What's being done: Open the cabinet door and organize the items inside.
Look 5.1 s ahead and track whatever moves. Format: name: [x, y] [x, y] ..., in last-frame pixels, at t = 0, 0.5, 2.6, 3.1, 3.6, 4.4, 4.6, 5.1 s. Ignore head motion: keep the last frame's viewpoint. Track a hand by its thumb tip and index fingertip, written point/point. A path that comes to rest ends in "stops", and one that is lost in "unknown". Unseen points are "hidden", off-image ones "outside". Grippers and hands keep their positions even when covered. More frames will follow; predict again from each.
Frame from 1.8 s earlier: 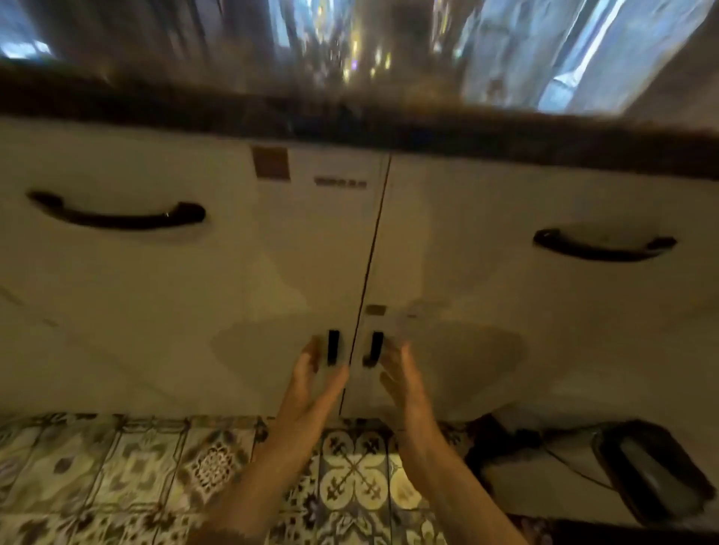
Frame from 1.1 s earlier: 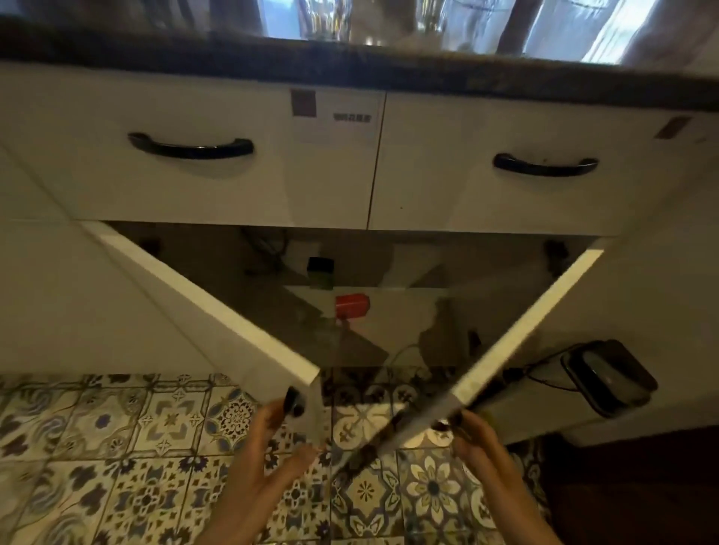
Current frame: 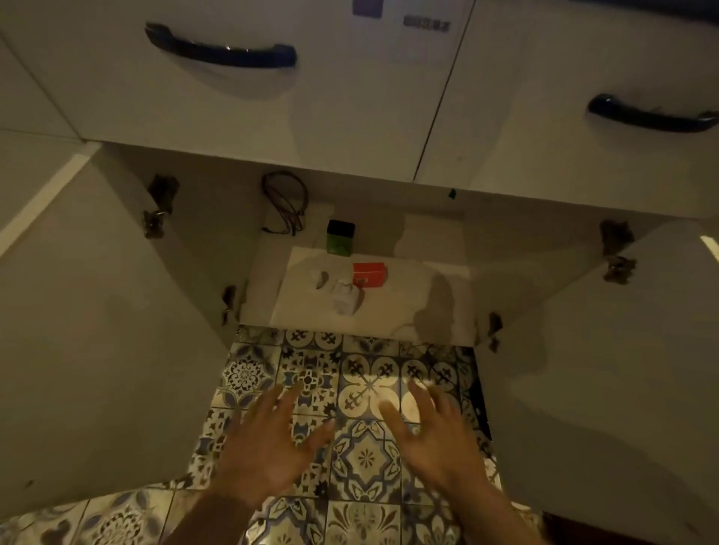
green tin with black lid: [340, 237] [340, 237] hidden [265, 236] stops
red and white box: [370, 274] [370, 274] [370, 274] [370, 274] [364, 275] [276, 271] [270, 273] [267, 273]
white pump bottle: [346, 298] [346, 298] [346, 298] [346, 298] [346, 297] [270, 292] [265, 291] [259, 288]

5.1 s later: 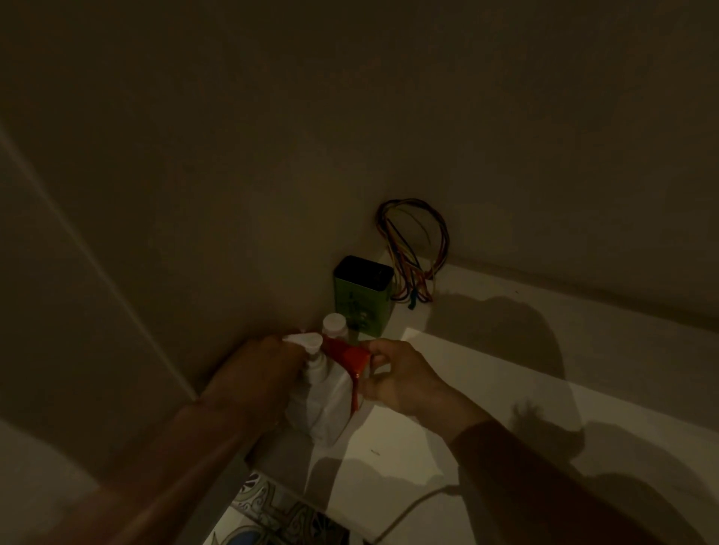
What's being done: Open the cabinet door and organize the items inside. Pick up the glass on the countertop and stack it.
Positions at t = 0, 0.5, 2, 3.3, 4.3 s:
white pump bottle: [319, 396] [318, 392] [333, 401] hidden hidden
left hand: [296, 377]/[321, 323] [343, 394]/[302, 346] [636, 496]/[576, 367] unknown
right hand: [356, 383]/[352, 356] [354, 379]/[350, 353] [656, 456]/[671, 402] unknown

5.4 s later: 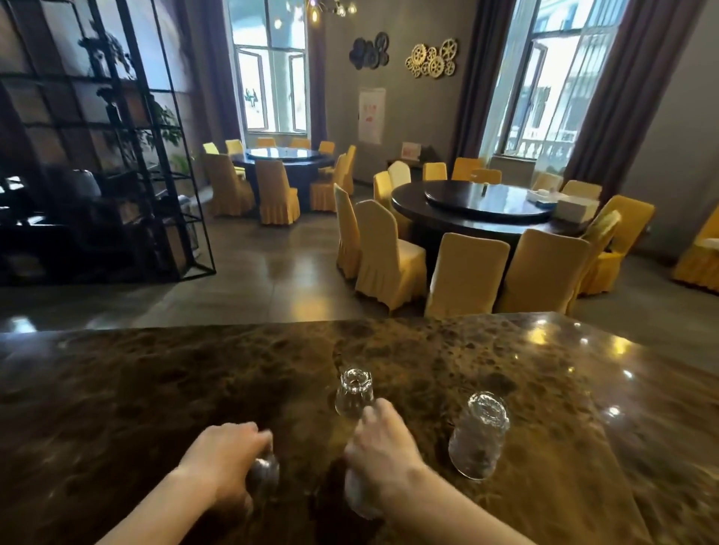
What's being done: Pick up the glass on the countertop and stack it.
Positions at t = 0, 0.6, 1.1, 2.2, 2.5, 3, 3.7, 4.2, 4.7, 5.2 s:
short clear glass: [262, 472] [276, 437] [299, 430] [299, 430] [299, 430] [299, 430] [294, 451] [291, 465] [279, 474] [282, 472]
short clear glass: [354, 392] [354, 392] [354, 392] [375, 368] [375, 376] [376, 376] [361, 389] [338, 380] [277, 404] [279, 398]
tall textured glass: [362, 485] [389, 443] stops
tall textured glass: [479, 435] [479, 435] [479, 435] [460, 396] stops
left hand: [258, 501]/[274, 448] [305, 475]/[279, 414] [323, 405]/[304, 356] [390, 389]/[367, 347] [392, 399]/[368, 356] [370, 388]/[344, 341] [308, 469]/[327, 414] [306, 473]/[322, 431] [292, 482]/[308, 444] [294, 482]/[316, 429]
right hand: [360, 457]/[365, 441] [355, 482]/[382, 420] [425, 471]/[415, 396] [433, 434]/[452, 386] [432, 438]/[452, 391] [496, 436]/[499, 381] [367, 405]/[339, 366] [341, 394]/[319, 355] [283, 412]/[254, 381] [279, 404]/[263, 355]

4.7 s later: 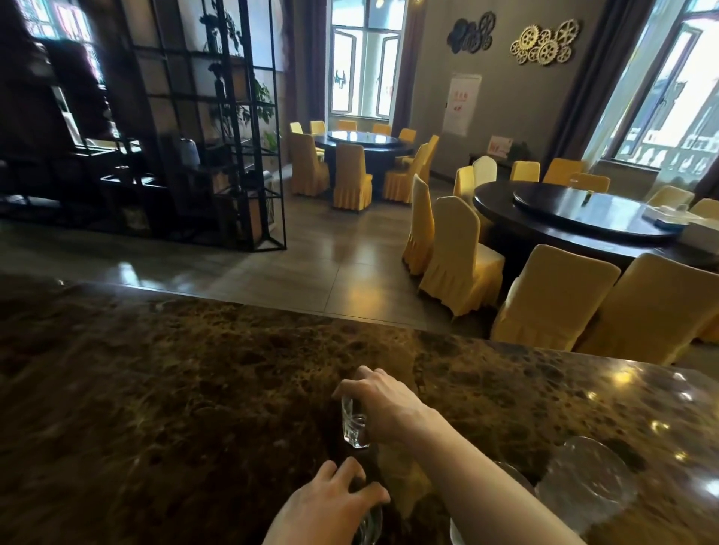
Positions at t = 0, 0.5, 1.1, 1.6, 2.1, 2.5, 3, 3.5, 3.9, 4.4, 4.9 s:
short clear glass: [364, 519] [367, 516] [351, 511] stops
tall textured glass: [477, 511] [477, 511] [503, 512] [485, 544] [469, 524] [466, 509] [466, 505] [455, 509] stops
tall textured glass: [583, 484] [583, 484] [584, 491] [535, 469] [453, 417] [448, 411] [450, 409] [452, 420] stops
left hand: [376, 530]/[396, 487] [378, 529]/[408, 472] outside/[558, 456] outside/[527, 492] outside/[506, 473] [491, 540]/[497, 457] [495, 539]/[494, 448] [461, 486]/[427, 390] [373, 430]/[344, 355] [346, 442]/[322, 365] [371, 429]/[379, 357]
right hand: [362, 431]/[335, 388] [363, 424]/[351, 364] [565, 494]/[549, 417] [523, 474]/[507, 406] [440, 428]/[430, 372] [439, 425]/[427, 374] [441, 423]/[431, 369] [485, 392]/[492, 366] [514, 422]/[533, 383] [497, 430]/[522, 388] [316, 535]/[336, 449]

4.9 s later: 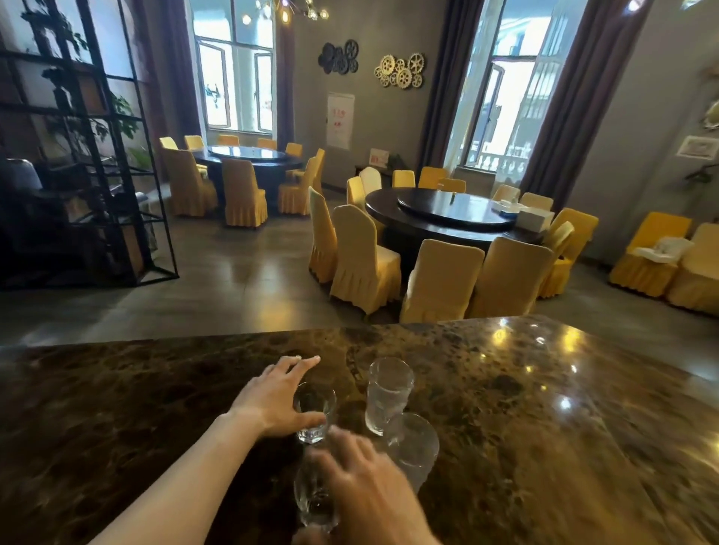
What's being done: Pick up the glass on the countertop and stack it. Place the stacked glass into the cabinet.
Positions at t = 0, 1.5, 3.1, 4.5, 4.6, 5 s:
short clear glass: [316, 494] outside outside outside stops
short clear glass: [315, 411] outside outside outside stops
left hand: [325, 418]/[319, 354] outside outside outside outside outside
right hand: [299, 517]/[300, 439] outside outside unknown

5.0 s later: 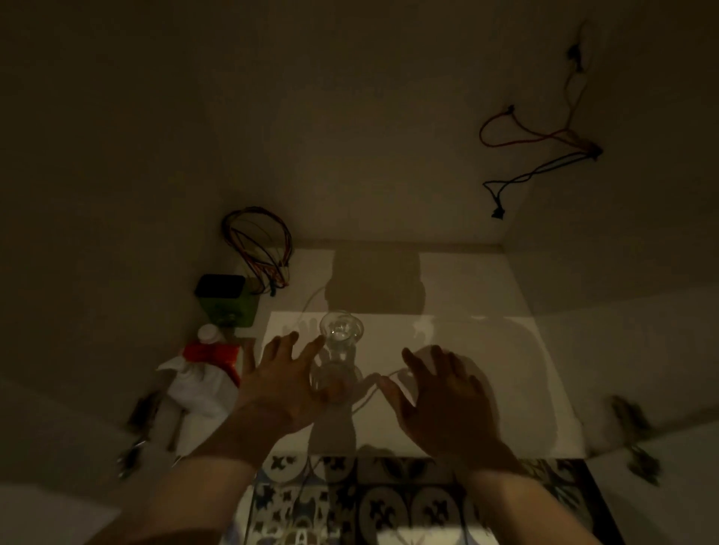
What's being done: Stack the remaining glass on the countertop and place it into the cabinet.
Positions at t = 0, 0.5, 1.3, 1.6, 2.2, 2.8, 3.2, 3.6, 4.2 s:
left hand: [345, 378]/[321, 332] [479, 479]/[335, 322] unknown
right hand: [386, 378]/[404, 349] [595, 381]/[560, 318] unknown

